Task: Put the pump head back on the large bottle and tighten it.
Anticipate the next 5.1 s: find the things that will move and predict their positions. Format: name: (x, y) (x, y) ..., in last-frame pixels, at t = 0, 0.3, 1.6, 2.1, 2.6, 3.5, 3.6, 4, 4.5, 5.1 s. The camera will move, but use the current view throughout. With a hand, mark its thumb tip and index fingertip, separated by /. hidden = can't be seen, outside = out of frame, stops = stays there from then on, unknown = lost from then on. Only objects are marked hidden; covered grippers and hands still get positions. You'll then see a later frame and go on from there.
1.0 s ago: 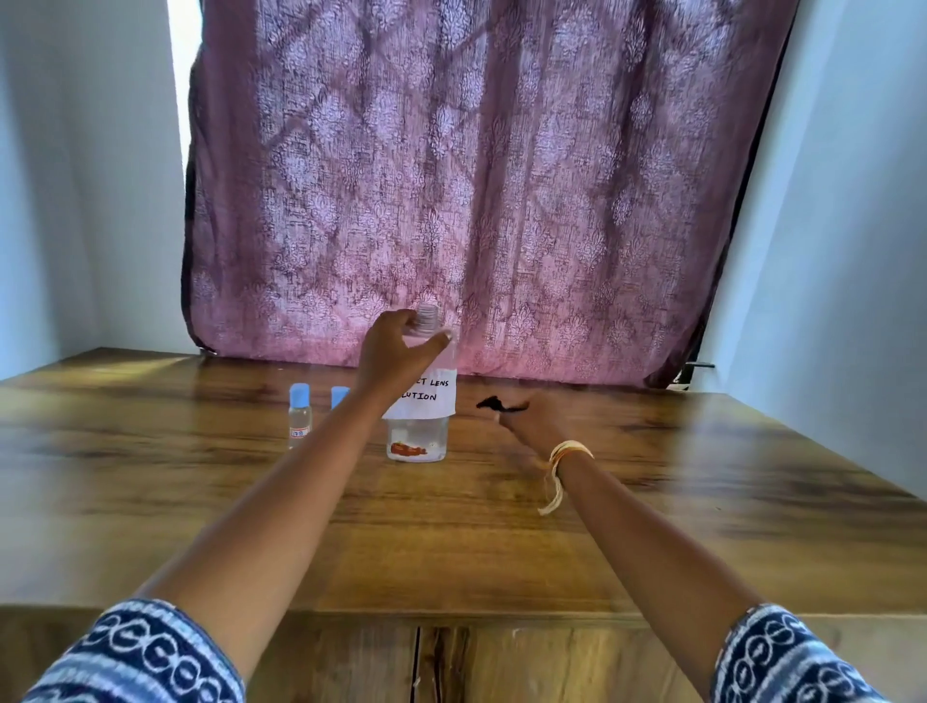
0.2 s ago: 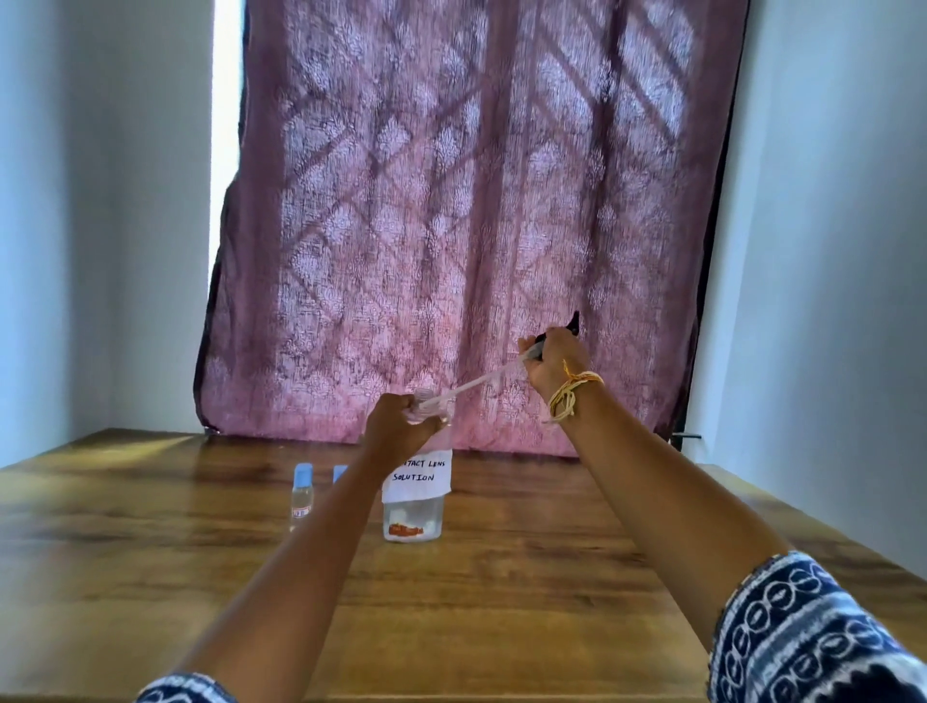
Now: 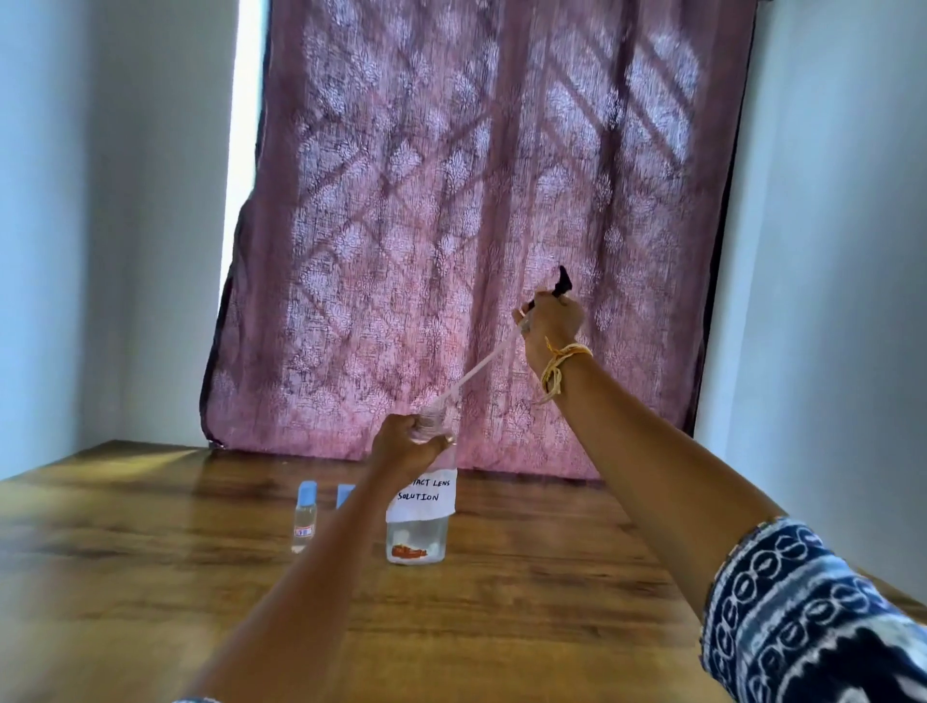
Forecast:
black pump head with tube: (545, 297) (525, 263) (428, 393) (429, 392) (432, 393) (431, 398) (430, 398) (428, 394) (430, 394) (435, 397)
left hand: (453, 438)/(436, 430) (450, 436)/(434, 428) (449, 439)/(428, 427) (448, 441)/(423, 425) (448, 438)/(428, 424) (435, 435)/(427, 423) (433, 435)/(426, 424) (432, 436)/(423, 427) (438, 439)/(425, 426) (442, 441)/(427, 432)
right hand: (533, 295)/(527, 296) (505, 267)/(507, 269) (412, 412)/(424, 401) (420, 415)/(416, 398) (405, 409)/(421, 399) (436, 416)/(428, 393) (435, 416)/(429, 394) (426, 417)/(426, 397) stops

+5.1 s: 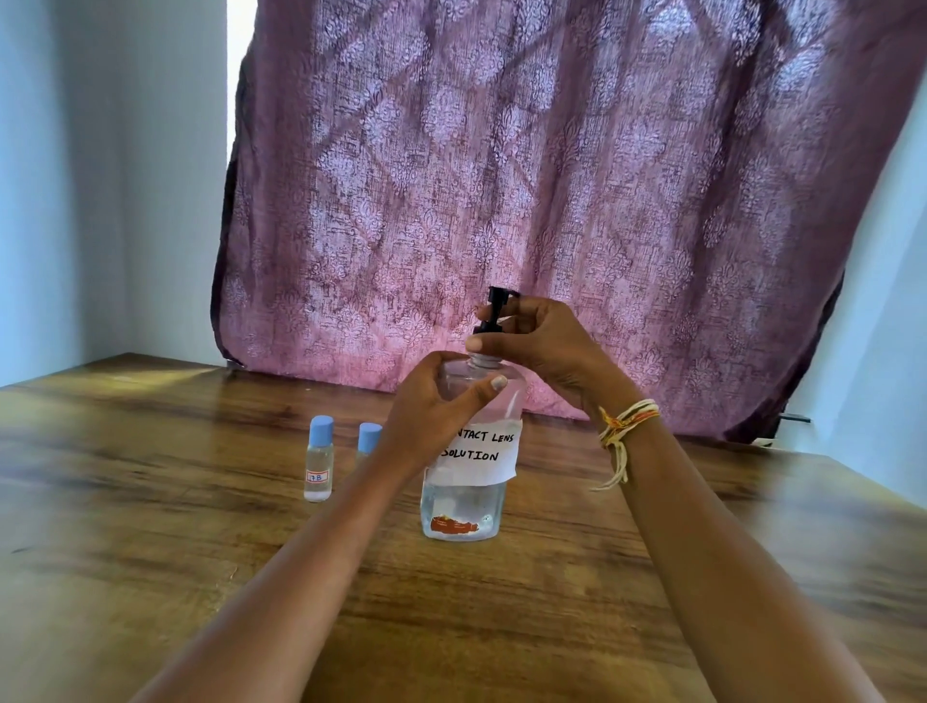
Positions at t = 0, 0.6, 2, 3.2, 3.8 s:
left hand: (501, 377)/(477, 363) (501, 382)/(481, 367) (491, 380)/(474, 365) (452, 547)/(437, 522) (439, 606)/(410, 554)
right hand: (470, 347)/(476, 323) (490, 351)/(476, 320) (490, 371)/(494, 337) (489, 552)/(493, 512) (490, 612)/(516, 574)

